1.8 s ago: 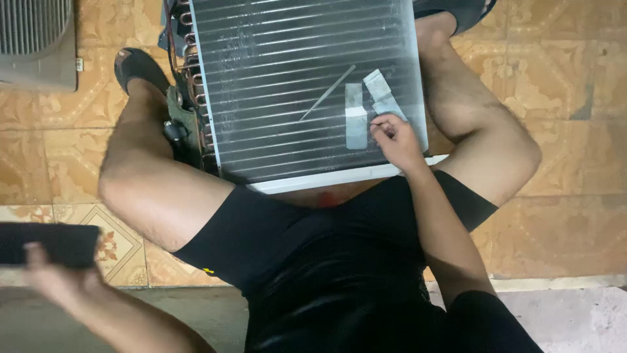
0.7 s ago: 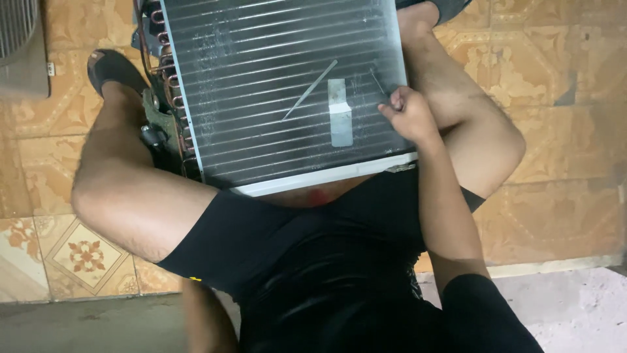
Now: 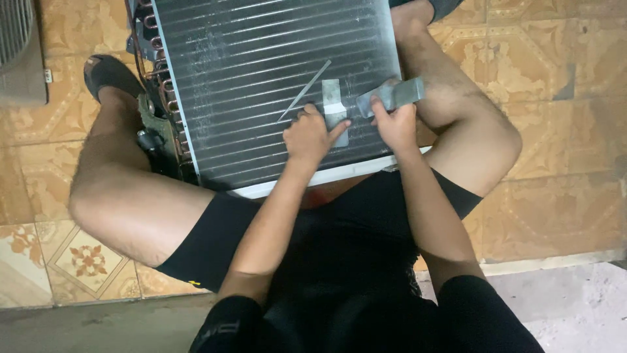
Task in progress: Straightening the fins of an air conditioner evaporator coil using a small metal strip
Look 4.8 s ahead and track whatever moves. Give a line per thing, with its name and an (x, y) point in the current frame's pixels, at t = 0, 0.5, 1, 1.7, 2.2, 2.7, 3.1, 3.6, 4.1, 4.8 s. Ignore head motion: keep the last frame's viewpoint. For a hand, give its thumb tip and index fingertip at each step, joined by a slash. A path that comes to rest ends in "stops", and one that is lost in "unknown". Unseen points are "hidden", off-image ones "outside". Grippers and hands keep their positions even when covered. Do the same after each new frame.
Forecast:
bent grey metal strip: (391, 97) (385, 95) (387, 95) (389, 93) (388, 92) (382, 91) (377, 91) (372, 95) (364, 92) (379, 86)
bent grey metal strip: (335, 112) (335, 106) (341, 102) (341, 97) (322, 107) (334, 117) (332, 131) (333, 136) (336, 137) (333, 127)
left hand: (345, 124)/(310, 118) (343, 130)/(320, 114) (341, 130)/(328, 99) (341, 107)/(340, 89) (304, 125)/(318, 107) (332, 129)/(327, 111) (330, 139)/(332, 131) (332, 136)/(333, 132) (333, 135)/(338, 132) (330, 130)/(338, 113)
right hand: (371, 96)/(376, 103) (366, 94)/(368, 99) (365, 94)/(368, 104) (368, 93)/(373, 107) (366, 95)/(371, 105) (357, 102)/(370, 113) (358, 106)/(363, 105) (358, 102)/(364, 109) (356, 108)/(357, 104) (359, 93)/(364, 97)

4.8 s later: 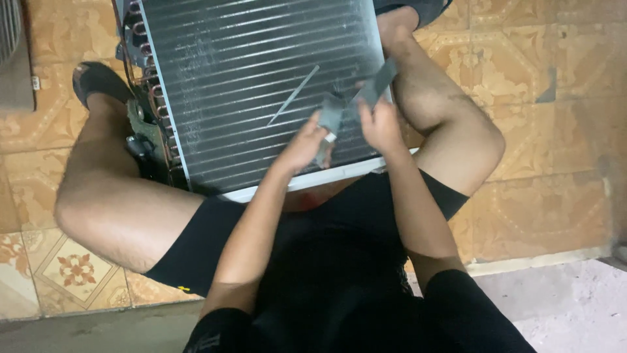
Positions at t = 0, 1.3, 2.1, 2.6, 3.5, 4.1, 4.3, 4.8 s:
bent grey metal strip: (373, 87) (369, 95) (365, 95) (363, 96) (365, 94) (365, 93) (364, 94) (379, 91)
right hand: (353, 95)/(359, 99) (347, 95)/(352, 114) (353, 106)/(353, 96) (351, 106)/(352, 101) (351, 103)/(356, 102) (346, 106)/(354, 108) (346, 104)/(354, 109) (355, 96)/(354, 96)

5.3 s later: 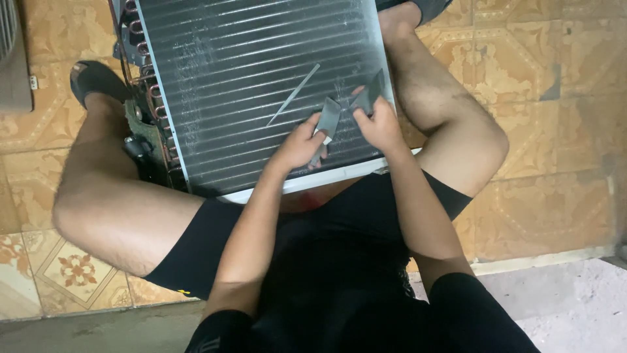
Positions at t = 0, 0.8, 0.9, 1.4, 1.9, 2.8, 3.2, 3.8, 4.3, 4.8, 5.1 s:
bent grey metal strip: (368, 94) (364, 97) (362, 98) (362, 98) (363, 98) (366, 94) (363, 96) (361, 98) (362, 101) (367, 101) (360, 106)
bent grey metal strip: (325, 130) (327, 138) (327, 137) (327, 138) (327, 139) (326, 137) (328, 137) (332, 140) (337, 140) (325, 141) (327, 147)
left hand: (322, 134)/(329, 116) (325, 141)/(330, 131) (325, 141)/(330, 131) (323, 138)/(330, 128) (326, 141)/(334, 132) (325, 139)/(335, 127) (325, 139)/(335, 130) (338, 141)/(333, 128) (340, 141)/(340, 122) (322, 142)/(331, 128) (326, 148)/(335, 139)
right hand: (350, 110)/(356, 107) (352, 110)/(349, 104) (352, 111)/(349, 105) (350, 111)/(350, 107) (354, 113)/(350, 105) (355, 110)/(351, 101) (352, 111)/(350, 104) (350, 111)/(349, 106) (350, 111)/(349, 113) (358, 119)/(354, 110) (354, 123)/(350, 116)

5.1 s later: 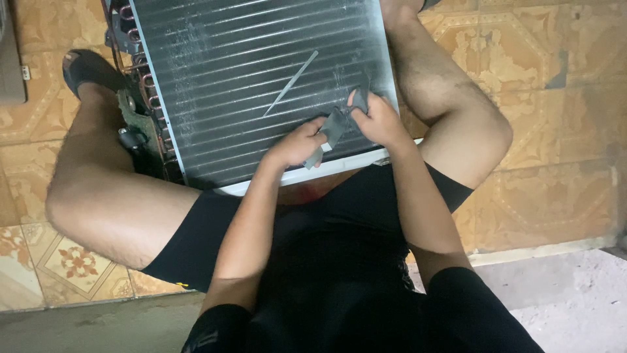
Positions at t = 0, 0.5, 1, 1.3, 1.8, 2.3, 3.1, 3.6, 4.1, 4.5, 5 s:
bent grey metal strip: (361, 95) (359, 95) (365, 92) (363, 91) (362, 93) (359, 94) (373, 83) stops
bent grey metal strip: (326, 138) (330, 140) (328, 132) (329, 133) (329, 135) (329, 135) (319, 107) (319, 106) (321, 107) (324, 109) (326, 112)
left hand: (326, 139)/(335, 130) (333, 142)/(340, 129) (325, 131)/(336, 119) (332, 135)/(336, 124) (328, 134)/(335, 124) (330, 134)/(336, 120) (324, 118)/(319, 101) (325, 119)/(319, 103) (324, 121)/(320, 105) (327, 122)/(320, 106) (330, 127)/(322, 108)

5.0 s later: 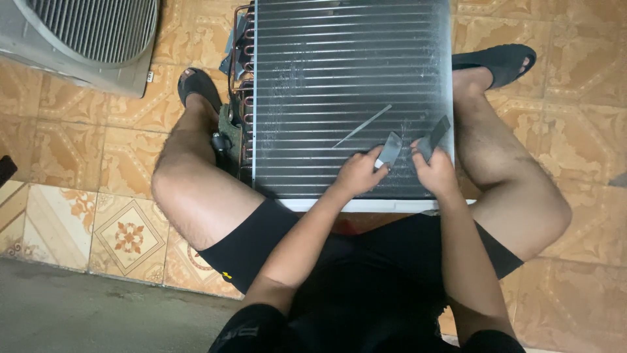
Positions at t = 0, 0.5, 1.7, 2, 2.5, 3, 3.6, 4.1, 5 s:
bent grey metal strip: (431, 139) (430, 138) (432, 142) (424, 143) (428, 141) (428, 147) (425, 152) (415, 145) (411, 142)
bent grey metal strip: (385, 156) (385, 155) (134, 129) (70, 145) outside outside (362, 161) (348, 151) (362, 149)
left hand: (387, 169)/(382, 152) (385, 167)/(380, 151) (128, 144)/(132, 137) (309, 196)/(328, 185) outside outside (356, 170)/(359, 158) (347, 160)/(347, 152) (370, 168)/(366, 144)
right hand: (416, 155)/(412, 149) (414, 154)/(412, 148) (415, 158)/(415, 156) (412, 158)/(407, 153) (410, 153)/(413, 153) (411, 161)/(407, 156) (404, 157)/(404, 148) (397, 149)/(393, 144) (395, 147)/(390, 142)

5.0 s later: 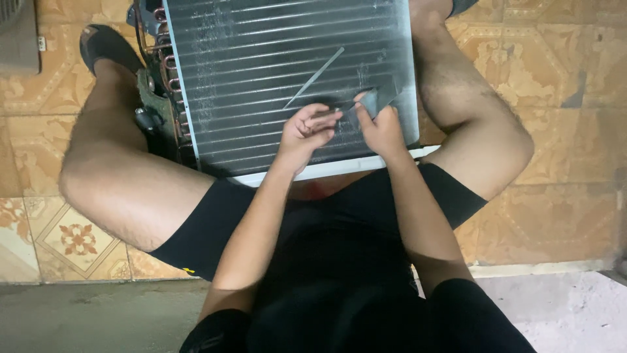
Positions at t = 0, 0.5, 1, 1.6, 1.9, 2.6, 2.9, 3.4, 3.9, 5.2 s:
bent grey metal strip: (377, 99) (370, 97) (367, 98) (350, 105) (353, 104) (368, 99) (365, 99) (367, 101) (356, 105) (367, 99)
bent grey metal strip: (323, 116) (314, 125) stops
left hand: (336, 136)/(328, 108) (324, 132)/(324, 122) (326, 134)/(329, 125) (327, 135)/(332, 124) stops
right hand: (360, 107)/(354, 102) (352, 111)/(348, 105) (352, 114)/(347, 109) (345, 114)/(342, 108) (347, 113)/(339, 108) (352, 112)/(346, 101) (352, 113)/(346, 103) (352, 114)/(348, 103) (349, 116)/(345, 108) (354, 109)/(347, 102)

